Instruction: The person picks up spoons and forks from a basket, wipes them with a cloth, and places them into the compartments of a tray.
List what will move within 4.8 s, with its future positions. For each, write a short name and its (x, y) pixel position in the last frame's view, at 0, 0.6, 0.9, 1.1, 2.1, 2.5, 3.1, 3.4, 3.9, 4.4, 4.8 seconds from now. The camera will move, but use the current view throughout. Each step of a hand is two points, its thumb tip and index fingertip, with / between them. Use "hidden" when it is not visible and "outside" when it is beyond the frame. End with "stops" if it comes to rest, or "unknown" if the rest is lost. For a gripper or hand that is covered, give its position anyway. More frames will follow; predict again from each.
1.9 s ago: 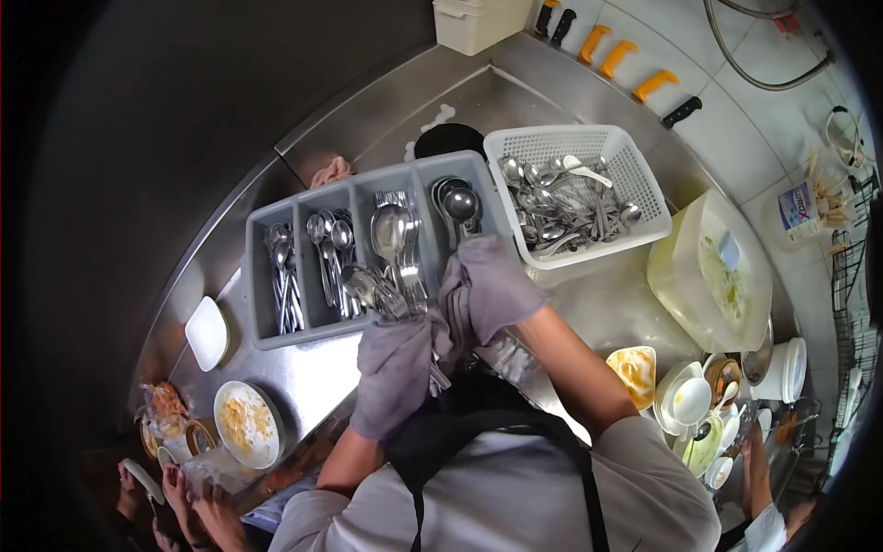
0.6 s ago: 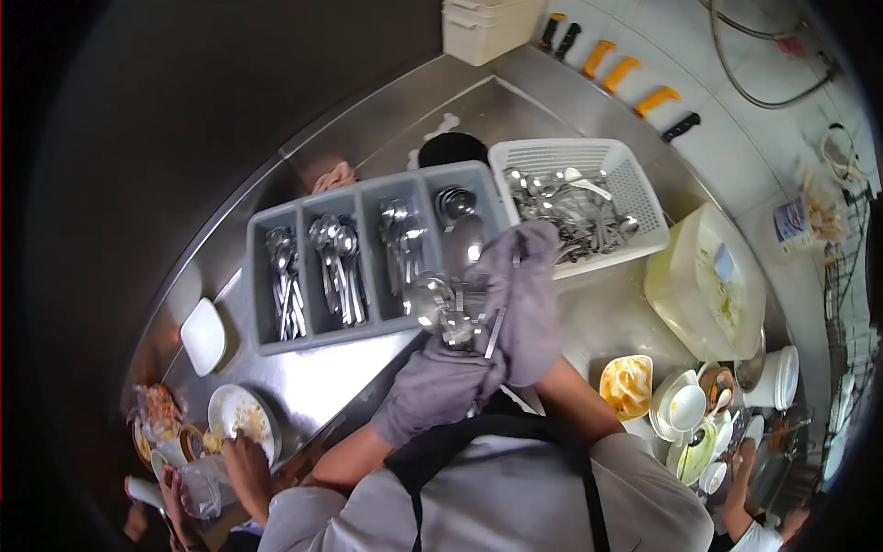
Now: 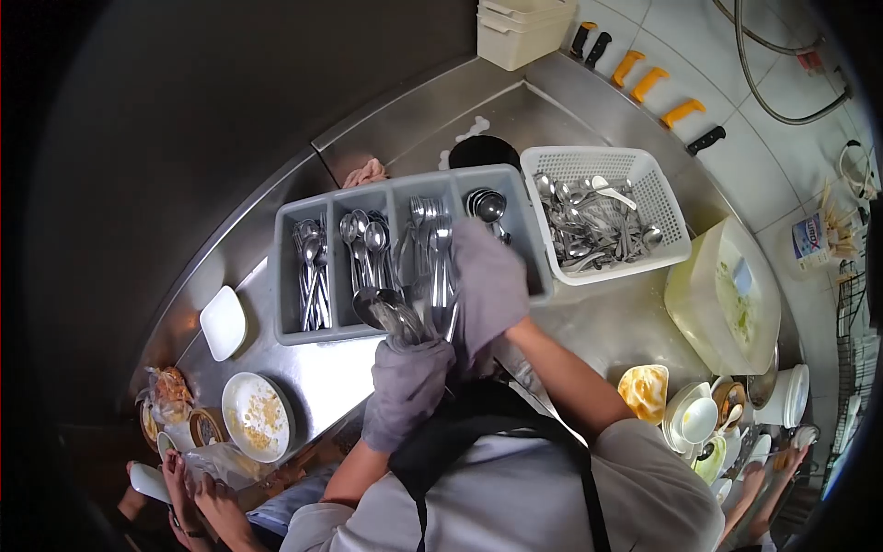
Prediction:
purple-grey cloth: (455, 324) (436, 338) (463, 330) (456, 333) (449, 323) (491, 328) (432, 334) (395, 346) (331, 349) (428, 333) (385, 346)
bunch of steel spoons and forks: (393, 317) (369, 305) (413, 306) (414, 306) (417, 321) (409, 303) (401, 315) (351, 319) (276, 323) (399, 301) (339, 317)
steel serving spoon: hidden hidden hidden hidden hidden hidden (432, 262) (392, 239) (275, 259) (283, 246) (283, 246)
left hand: (440, 363)/(448, 353) (411, 351)/(414, 337) (450, 359)/(457, 344) (448, 359)/(455, 341) (423, 365)/(421, 370) (446, 344)/(455, 340) (425, 357)/(430, 348) (387, 362)/(389, 345) (317, 365)/(312, 351) (419, 339)/(424, 333) (382, 360)/(381, 340)
right hand: (472, 264)/(470, 243) (445, 325)/(447, 262) (489, 263)/(481, 252) (469, 281)/(477, 266) (453, 285)/(451, 274) (573, 251)/(576, 245) (442, 245)/(444, 222) (404, 289)/(409, 269) (341, 320)/(327, 292) (441, 277)/(442, 255) (393, 299)/(389, 275)

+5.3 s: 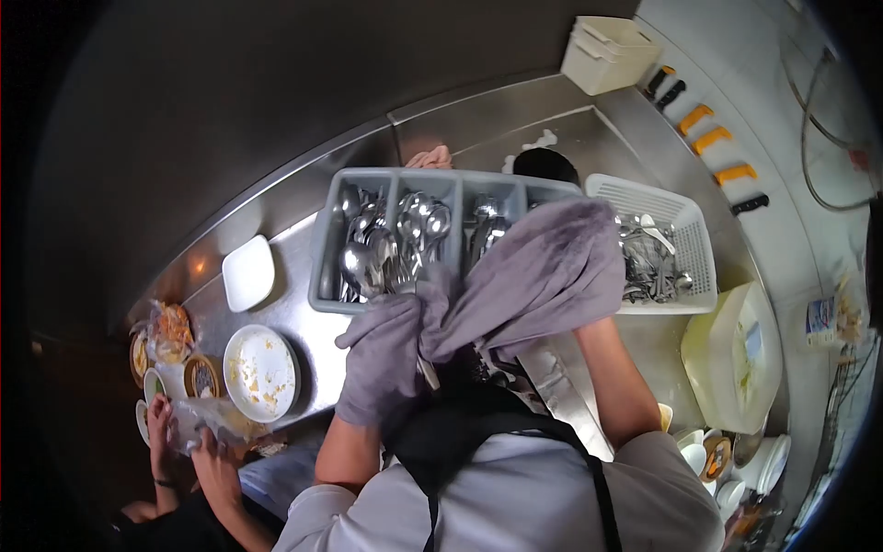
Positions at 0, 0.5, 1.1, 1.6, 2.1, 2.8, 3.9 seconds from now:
purple-grey cloth: (476, 304) (510, 348) (418, 314) (461, 312) (540, 328) (527, 344) (494, 327)
bunch of steel spoons and forks: (379, 269) (539, 373) (364, 288) (394, 248) (529, 234) (526, 286) (495, 287)
left hand: (422, 338)/(421, 309) (521, 390)/(533, 370) (422, 304)/(419, 300) (453, 293)/(454, 287) (568, 297)/(563, 288) (526, 334)/(520, 332) (487, 344)/(503, 327)
right hand: (572, 240)/(547, 224) (518, 302)/(520, 282) (415, 234)/(423, 228) (483, 293)/(492, 281) (519, 344)/(522, 348) (544, 310)/(546, 306) (517, 281)/(515, 265)

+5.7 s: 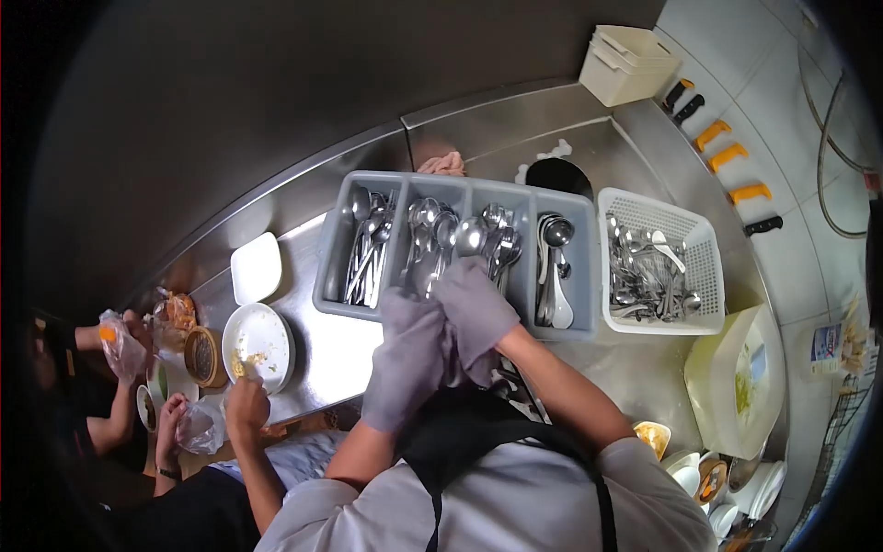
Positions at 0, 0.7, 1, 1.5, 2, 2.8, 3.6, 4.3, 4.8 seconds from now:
purple-grey cloth: (439, 338) (455, 315) (454, 340) (461, 326) (480, 333) (461, 342) (478, 304) stops
bunch of steel spoons and forks: (425, 282) (432, 294) (433, 299) (436, 307) hidden hidden hidden hidden hidden
left hand: (442, 324)/(443, 308) (453, 352)/(456, 334) (465, 345)/(459, 332) (465, 357)/(465, 333) (469, 362)/(461, 324) (434, 329)/(431, 310) (457, 253)/(464, 235) (464, 253)/(469, 238) (464, 253)/(476, 241)
right hand: (457, 291)/(457, 283) (464, 263)/(466, 255) (461, 316)/(463, 310) (460, 277)/(456, 271) (520, 266)/(521, 249) (513, 311)/(510, 305) (645, 280)/(647, 277) (631, 282)/(643, 265) (633, 277)/(644, 270)

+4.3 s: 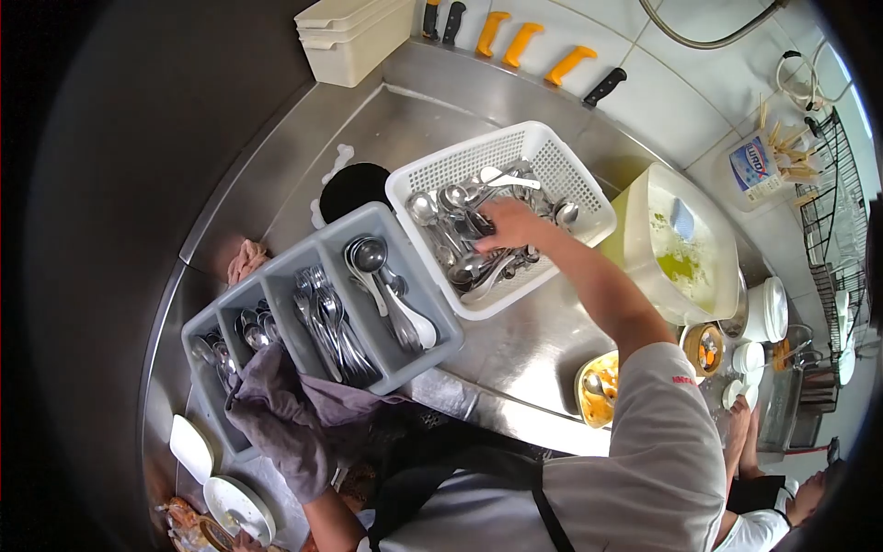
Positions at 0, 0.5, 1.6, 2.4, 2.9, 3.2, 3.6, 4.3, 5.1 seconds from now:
purple-grey cloth: (301, 414) (294, 421) (286, 433) (289, 430) (287, 431) (285, 427) (286, 429) (285, 432) (292, 440)
bunch of steel cutlery with serving spoons: hidden hidden hidden hidden hidden hidden hidden (470, 234) (474, 192)
left hand: (251, 396)/(258, 365) (250, 398)/(263, 366) (226, 408)/(250, 377) (264, 403)/(258, 383) (255, 402)/(256, 380) (259, 398)/(255, 378) (263, 404)/(252, 384) (246, 404)/(253, 382) (250, 415)/(260, 396)
right hand: (482, 243)/(488, 214) (483, 235)/(492, 218) (465, 222)/(477, 212) (483, 247)/(493, 239) (451, 243)/(488, 213) (466, 254)/(488, 221) (470, 221)/(482, 207) (445, 234)/(471, 211) (466, 218)/(478, 200)

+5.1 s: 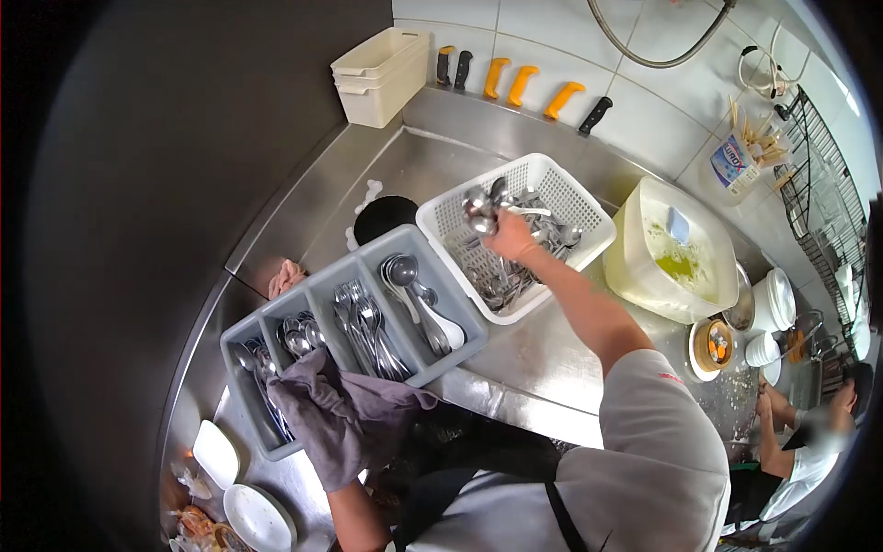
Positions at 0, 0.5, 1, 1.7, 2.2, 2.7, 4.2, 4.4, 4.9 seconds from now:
bunch of steel cutlery with serving spoons: (490, 214) (508, 206) (537, 195) (551, 192) (529, 208) (494, 249) (510, 232) (535, 220) (546, 215)
left hand: (302, 386)/(312, 371) (306, 381)/(318, 366) (298, 381)/(317, 366) (300, 385)/(319, 371) (304, 381)/(314, 365) (304, 377)/(317, 363) (276, 380)/(295, 362) (303, 374)/(309, 360) (294, 377)/(319, 358)
right hand: (484, 236)/(494, 221) (496, 234)/(502, 210) (515, 197)/(520, 191) (540, 178)/(538, 180) (514, 215)/(521, 207) (506, 252)/(494, 246) (492, 232)/(497, 237) (523, 226)/(523, 224) (540, 220)/(545, 218)

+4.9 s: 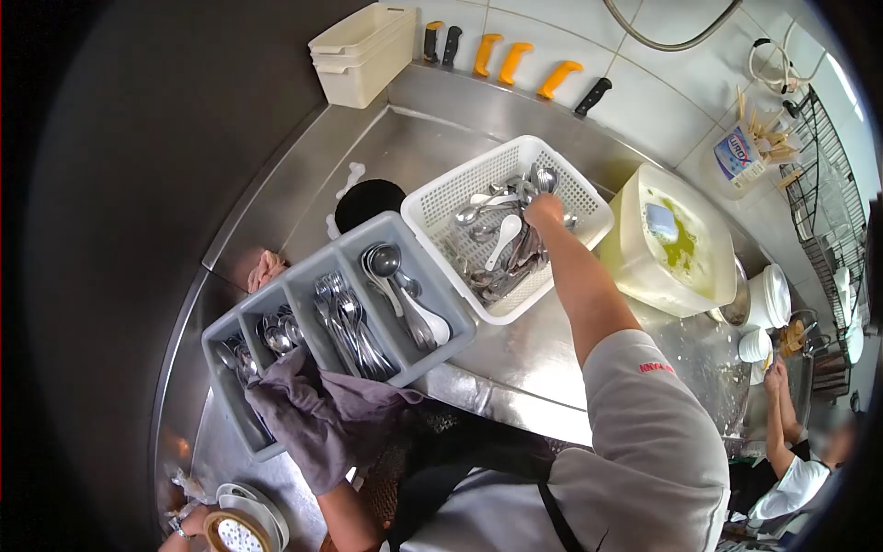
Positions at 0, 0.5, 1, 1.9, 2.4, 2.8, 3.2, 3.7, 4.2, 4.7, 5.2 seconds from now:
purple-grey cloth: (320, 414) (318, 409) (314, 413) (362, 410) (468, 390) (473, 425) (504, 417) (509, 397) (457, 418) (441, 435) (457, 431)
bunch of steel cutlery with serving spoons: (538, 200) (526, 193) (551, 177) (568, 202) (547, 319) (502, 356) (497, 339) (490, 331) (475, 351) (470, 374) (488, 371)
left hand: (270, 386)/(294, 364) (276, 388)/(289, 368) (281, 388)/(285, 370) (373, 415)/(368, 385) (501, 382)/(509, 379) (526, 422)/(528, 413) (536, 406)/(529, 392) (542, 396)/(524, 360) (508, 390)/(511, 388) (505, 404)/(502, 380) (514, 414)/(513, 388)
right hand: (531, 205)/(536, 202) (516, 202)/(525, 197) (528, 177)/(543, 171) (554, 188)/(559, 182) (519, 341)/(533, 319) (482, 385)/(506, 318) (517, 322)/(517, 292) (527, 397)/(534, 390) (591, 392)/(584, 366) (503, 401)/(485, 378) (547, 355)/(554, 334)

